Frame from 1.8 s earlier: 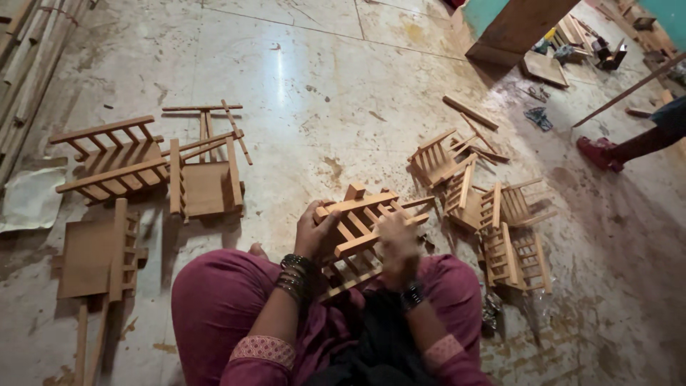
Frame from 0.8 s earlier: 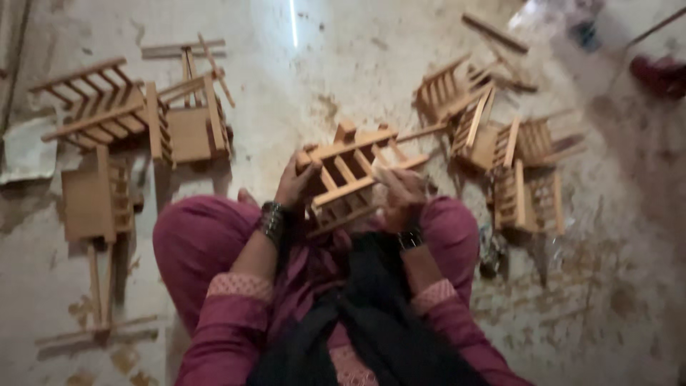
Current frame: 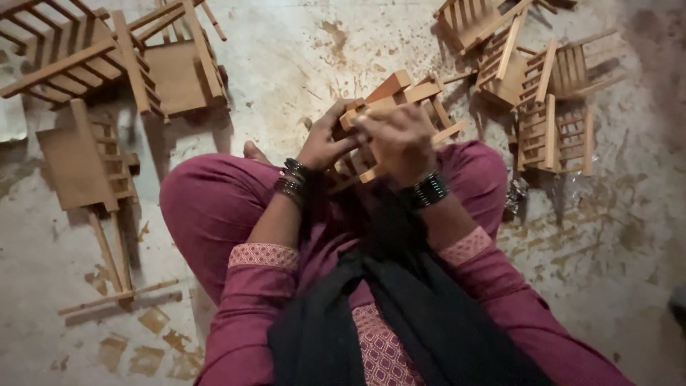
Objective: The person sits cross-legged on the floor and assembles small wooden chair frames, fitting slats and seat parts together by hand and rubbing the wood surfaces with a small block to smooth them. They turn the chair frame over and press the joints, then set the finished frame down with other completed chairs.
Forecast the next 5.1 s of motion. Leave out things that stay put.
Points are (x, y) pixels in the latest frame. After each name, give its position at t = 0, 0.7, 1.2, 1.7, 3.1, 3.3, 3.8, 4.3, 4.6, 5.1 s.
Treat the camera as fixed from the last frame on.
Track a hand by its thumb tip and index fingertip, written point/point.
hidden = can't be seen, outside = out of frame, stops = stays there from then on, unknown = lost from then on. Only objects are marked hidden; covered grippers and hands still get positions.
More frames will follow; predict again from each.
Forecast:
small slatted wooden frame: (381, 123) (380, 134) (385, 139) (398, 133) (386, 132) (389, 133) (390, 134) (393, 133) (385, 132) (387, 133)
small piece of sandpaper: (359, 121) (383, 113) (413, 109) (444, 105) (404, 115) (403, 116) (399, 117) (395, 118) (392, 118) hidden
left hand: (364, 137)/(361, 104) (369, 140)/(372, 100) (379, 145)/(380, 108) (376, 138)/(374, 109) (361, 138)/(362, 114) stops
right hand: (370, 126)/(364, 111) (378, 109)/(377, 83) (377, 101)/(374, 77) (428, 109)/(437, 88) (407, 125)/(402, 117) (428, 105)/(421, 105) (457, 127)/(431, 98) (468, 92)/(463, 82) (408, 121)/(402, 120) (396, 124)/(398, 119)

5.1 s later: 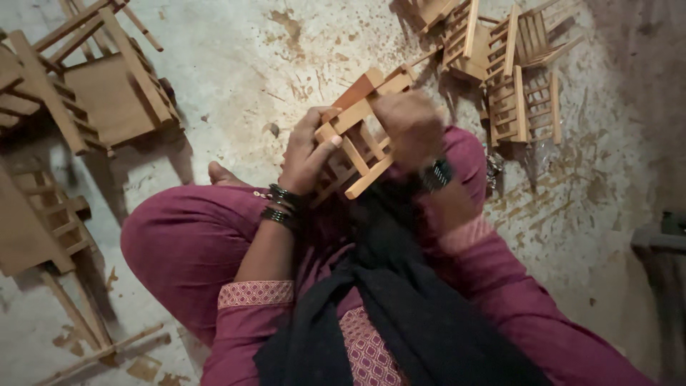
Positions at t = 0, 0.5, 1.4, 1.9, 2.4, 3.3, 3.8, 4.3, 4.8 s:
small slatted wooden frame: (362, 131) (361, 131) (352, 121) (355, 110) (350, 120) (344, 122) (345, 124) stops
small piece of sandpaper: hidden hidden (378, 88) (377, 86) (370, 83) (371, 93) (371, 79) (407, 64) (384, 80)
left hand: (337, 138)/(333, 112) (343, 138)/(336, 110) (560, 365)/(605, 344) outside (394, 163)/(353, 76) (325, 125)/(311, 95) (325, 128)/(313, 97) (325, 127)/(315, 101) (328, 128)/(318, 103)
right hand: (371, 121)/(371, 115) (377, 118)/(374, 107) (396, 104)/(386, 89) (393, 94)/(384, 81) (386, 93)/(374, 79) (368, 96)/(366, 84) (381, 77)/(372, 67) (405, 69)/(411, 48) (380, 80)/(379, 72)

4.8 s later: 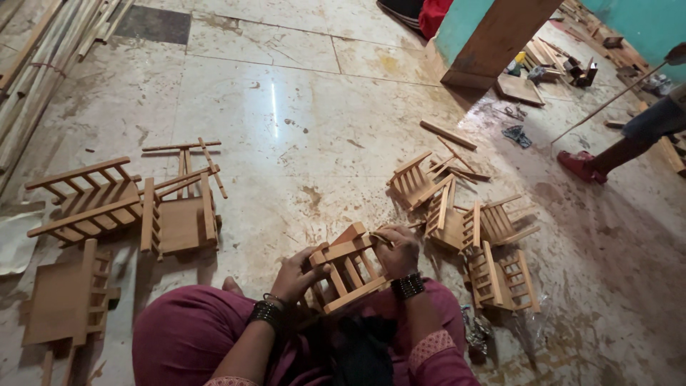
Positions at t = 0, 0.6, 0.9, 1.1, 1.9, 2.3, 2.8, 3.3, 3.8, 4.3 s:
small piece of sandpaper: (381, 238) (380, 236) (363, 243) (365, 243) (365, 261) (353, 259) (345, 255) (349, 256) (374, 274) (356, 259)
left hand: (329, 268)/(325, 248) (330, 266)/(327, 246) (327, 266)/(324, 244) (328, 269)/(325, 246) (346, 272)/(340, 250) (351, 275)/(345, 250) (347, 275)/(345, 247) stops
right hand: (378, 237)/(377, 231) (379, 230)/(378, 227) (372, 244)/(367, 235) (370, 249)/(364, 240) (367, 260)/(362, 253) (355, 257)/(359, 251) (352, 257)/(358, 253) (351, 258)/(356, 246) (367, 268)/(366, 256) (357, 261)/(360, 255)

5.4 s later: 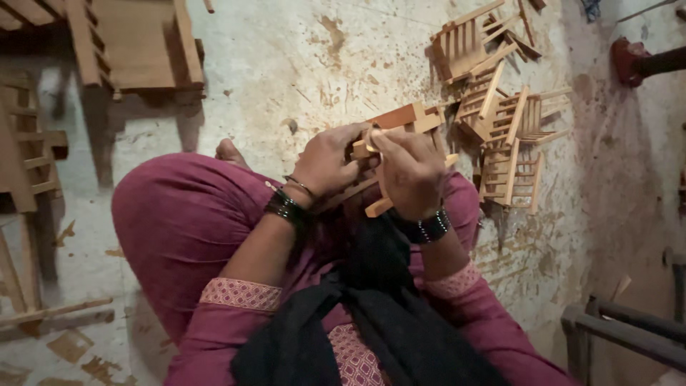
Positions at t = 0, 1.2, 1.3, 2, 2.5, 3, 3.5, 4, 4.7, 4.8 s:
small slatted wooden frame: (377, 157) (388, 147) (383, 153) (388, 154) (383, 153) (393, 154) (382, 156) stops
small piece of sandpaper: (372, 142) (370, 155) (374, 150) (396, 125) (409, 109) (463, 135) (419, 112) (438, 114) (445, 109) (441, 103)
left hand: (365, 158)/(374, 124) (363, 156)/(369, 126) (364, 156)/(370, 128) (364, 158)/(366, 127) (364, 160)/(365, 128) (364, 160)/(362, 130) (365, 160)/(358, 133) stops
right hand: (396, 137)/(386, 127) (387, 151)/(383, 142) (385, 149)/(382, 140) (397, 148)/(394, 138) (416, 123)/(412, 105) (465, 145)/(461, 130) (422, 117)/(421, 110) (442, 116)/(443, 111) (438, 113)/(441, 101) (435, 112)/(439, 100)

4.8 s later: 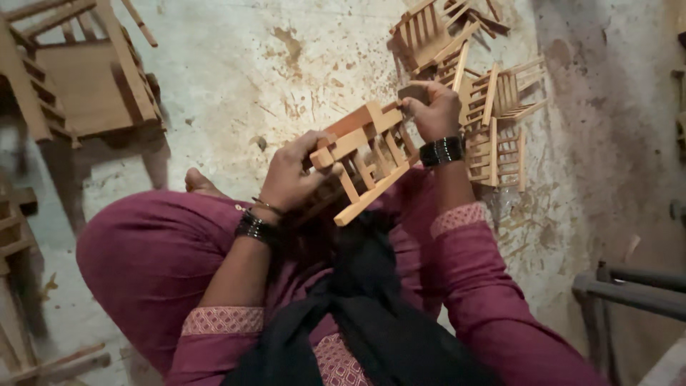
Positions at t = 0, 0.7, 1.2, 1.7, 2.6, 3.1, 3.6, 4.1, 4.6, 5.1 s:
small slatted wooden frame: (362, 158) (365, 157) (368, 155) (368, 151) (349, 143) (333, 136) (324, 137) (326, 139) (333, 135) (328, 141)
small piece of sandpaper: (414, 94) (416, 100) (415, 106) (421, 94) (393, 104) (382, 108) (367, 122) (405, 122) (440, 123) hidden
left hand: (340, 168)/(331, 143) (340, 168)/(333, 145) (345, 162)/(335, 137) (347, 160)/(338, 134) (325, 149)/(318, 121) (306, 169)/(268, 103) (298, 187)/(268, 108) (298, 182)/(266, 106) (298, 178)/(272, 107) (296, 195)/(265, 109)
right hand: (409, 104)/(411, 91) (412, 108)/(415, 95) (408, 106)/(406, 96) (414, 102)/(417, 88) (395, 111)/(393, 99) (385, 111)/(384, 97) (371, 142)/(368, 120) (375, 138)/(372, 118) (444, 123)/(448, 104) (644, 151)/(627, 139)

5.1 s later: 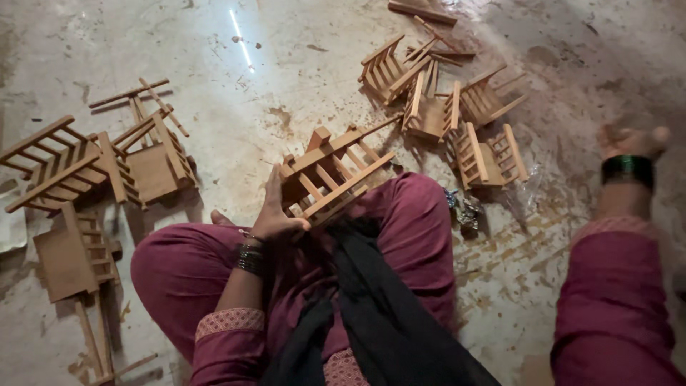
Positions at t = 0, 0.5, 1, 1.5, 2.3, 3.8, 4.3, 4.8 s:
small slatted wooden frame: (330, 177) (331, 176) (338, 171) (337, 169) (334, 176) (341, 169) stops
small piece of sandpaper: hidden hidden hidden hidden hidden (347, 179) (380, 194) (376, 177)
left hand: (312, 228)/(276, 163) (313, 222)/(279, 163) (317, 216)/(285, 161) (319, 213)/(287, 161) (326, 225)/(288, 160) (340, 231)/(305, 157) stops
right hand: (663, 109)/(636, 103) (412, 162)/(401, 147) (341, 198)/(335, 185) (339, 203)/(330, 190) (382, 179)/(380, 158) (355, 190)/(345, 179) (387, 188)/(375, 188) (387, 182)/(373, 177)

